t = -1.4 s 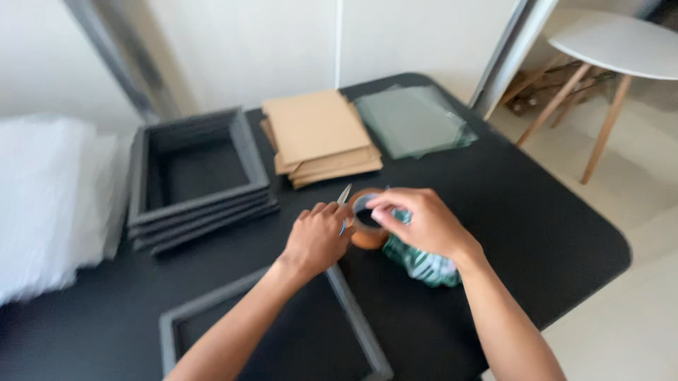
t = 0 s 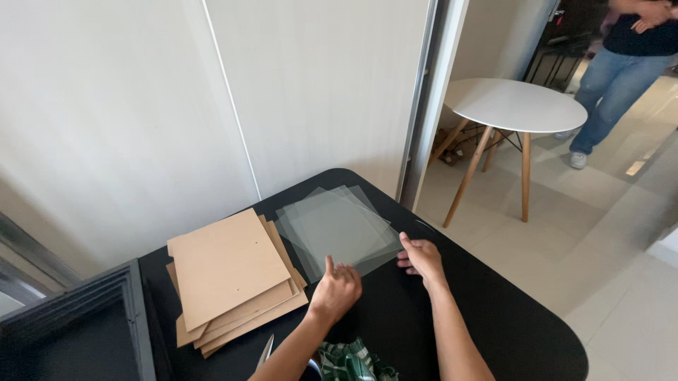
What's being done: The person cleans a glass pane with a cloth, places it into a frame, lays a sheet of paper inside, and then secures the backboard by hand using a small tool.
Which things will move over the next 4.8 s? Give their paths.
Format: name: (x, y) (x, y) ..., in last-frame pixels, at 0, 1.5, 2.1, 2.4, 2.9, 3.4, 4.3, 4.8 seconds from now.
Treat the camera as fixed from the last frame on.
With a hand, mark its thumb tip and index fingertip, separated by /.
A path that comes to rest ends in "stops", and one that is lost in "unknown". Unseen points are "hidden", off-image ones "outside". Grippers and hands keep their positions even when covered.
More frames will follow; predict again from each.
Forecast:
clear glass pane: (347, 231) outside outside outside outside outside outside outside
left hand: (351, 282)/(350, 264) outside outside outside outside outside outside outside
right hand: (401, 236)/(404, 245) outside outside outside outside outside outside outside

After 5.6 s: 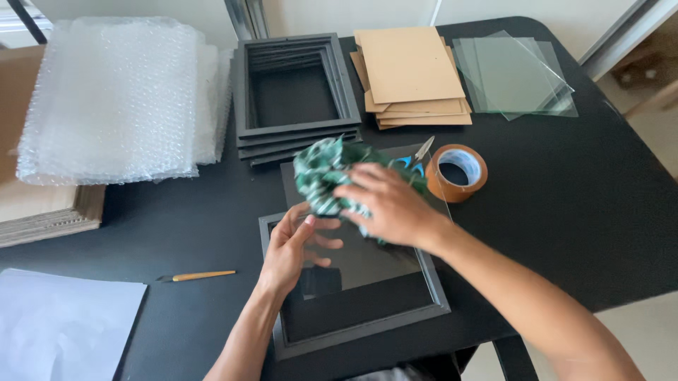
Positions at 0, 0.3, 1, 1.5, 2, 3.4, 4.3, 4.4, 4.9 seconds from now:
clear glass pane: (366, 224) (374, 222) (362, 213) (348, 205) (363, 215) (484, 171) (511, 249) stops
green plaid cloth: (339, 178) (403, 132) (372, 173) (446, 205) (325, 193) (500, 229) (478, 255) (485, 247) (553, 248)
left hand: (311, 220)/(320, 204) (311, 217)/(321, 201) (285, 202)/(316, 195) (271, 202)/(302, 192) (283, 208)/(315, 200) (368, 206)/(363, 188) (430, 205)/(457, 199) (432, 209)/(457, 202) (453, 209)/(474, 204)
right hand: (342, 216)/(333, 196) (400, 140)/(385, 117) (364, 189)/(360, 161) (428, 206)/(430, 186) (318, 220)/(305, 190) (488, 232)/(536, 232) (450, 290)/(461, 261) (464, 276)/(470, 253) (550, 263)/(563, 232)

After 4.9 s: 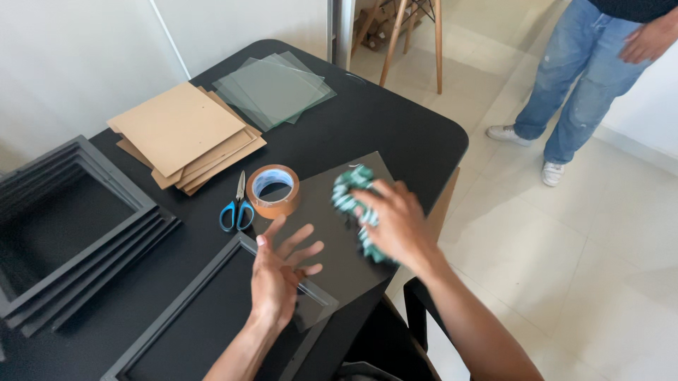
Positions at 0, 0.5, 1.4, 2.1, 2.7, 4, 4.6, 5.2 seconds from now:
clear glass pane: (331, 233) (339, 240) (374, 225) (392, 234) (424, 234) (411, 237) (384, 231) (342, 217)
green plaid cloth: (359, 206) (374, 190) (383, 205) (449, 201) (400, 219) (389, 224) (378, 211) (389, 209)
left hand: (258, 237)/(283, 216) (271, 239)/(296, 216) (307, 216)/(330, 199) (336, 217)/(358, 201) (363, 212)/(384, 203) (346, 212)/(372, 220) (325, 213)/(346, 203) (267, 213)/(291, 194)
right hand: (363, 218)/(354, 192) (362, 188)/(361, 168) (380, 216)/(383, 188) (441, 193)/(449, 179) (399, 239)/(397, 206) (381, 248)/(375, 219) (374, 234)/(365, 204) (388, 225)/(379, 201)

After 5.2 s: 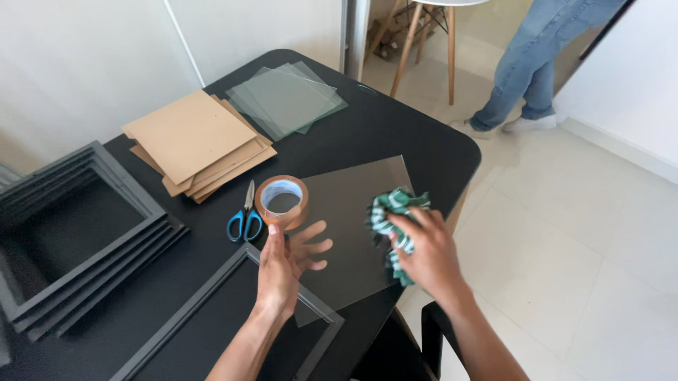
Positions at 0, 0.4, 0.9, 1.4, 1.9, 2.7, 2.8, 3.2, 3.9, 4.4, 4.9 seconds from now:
clear glass pane: (350, 233) (333, 251) (274, 245) (214, 295) (188, 337) (246, 320) (253, 322) (238, 343) (233, 348) stops
green plaid cloth: (397, 224) (373, 205) (274, 265) (285, 221) (336, 222) stops
gray picture frame: (231, 333) (231, 333) (231, 333) (231, 333) (231, 333) (231, 333) (231, 333) (231, 333) (231, 333) outside (208, 374)
left hand: (274, 227)/(299, 207) (253, 240)/(280, 220) (186, 265)/(213, 239) (106, 337)/(145, 298) outside/(94, 353) outside outside outside outside outside outside
right hand: (396, 241)/(387, 217) (369, 212)/(364, 184) (291, 297)/(255, 273) (280, 218)/(269, 202) (307, 213)/(324, 187) (303, 275)/(296, 276) (306, 275)/(300, 276) (296, 282)/(290, 284) (291, 290)/(286, 294) (291, 295)/(289, 284) (290, 303)/(283, 280)

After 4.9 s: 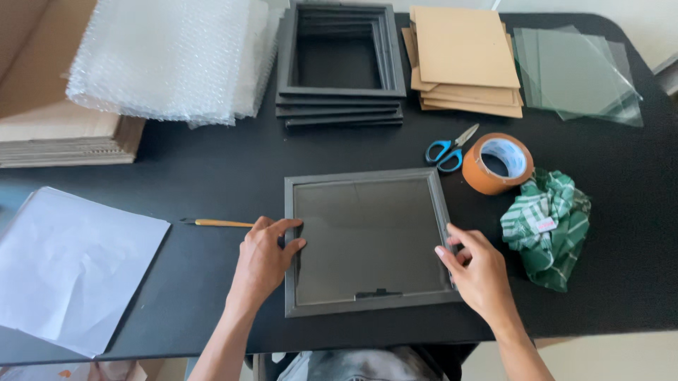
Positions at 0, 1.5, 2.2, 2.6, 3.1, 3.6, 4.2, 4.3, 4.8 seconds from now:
gray picture frame: (371, 240) (371, 243) (372, 258) stops
left hand: (303, 242)/(299, 223) (388, 313)/(395, 296) (391, 312)/(387, 303) (390, 313)/(387, 303) (395, 312)/(395, 302) (345, 177)/(349, 176) (350, 176)/(356, 175) (349, 178)/(356, 176) (351, 184)/(359, 178)

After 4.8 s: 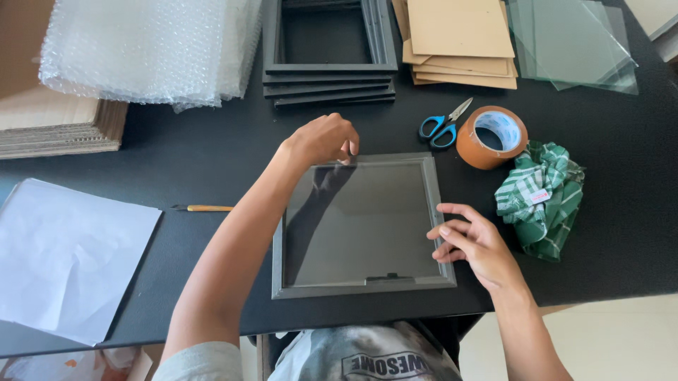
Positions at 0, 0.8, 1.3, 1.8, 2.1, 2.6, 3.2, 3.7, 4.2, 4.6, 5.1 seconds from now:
clear glass pane: (364, 220) (376, 231) (379, 233) (379, 230) (371, 230) (370, 231) (364, 227) stops
left hand: (344, 162)/(353, 155) (355, 172)/(361, 168) (361, 170)/(368, 166) (356, 169)/(366, 168) (354, 166)/(364, 162) (288, 198)/(281, 194) (291, 231)/(284, 199) (290, 229)/(287, 204) (289, 230)/(287, 203) (290, 228)/(288, 202) (307, 242)/(310, 234)
right hand: (439, 230)/(438, 208) (452, 244)/(450, 219) (457, 245)/(455, 220) (457, 242)/(454, 218) (453, 241)/(449, 216) (452, 240)/(448, 216) (442, 232)/(442, 209) (442, 228)/(439, 210) (441, 224)/(442, 213) stops

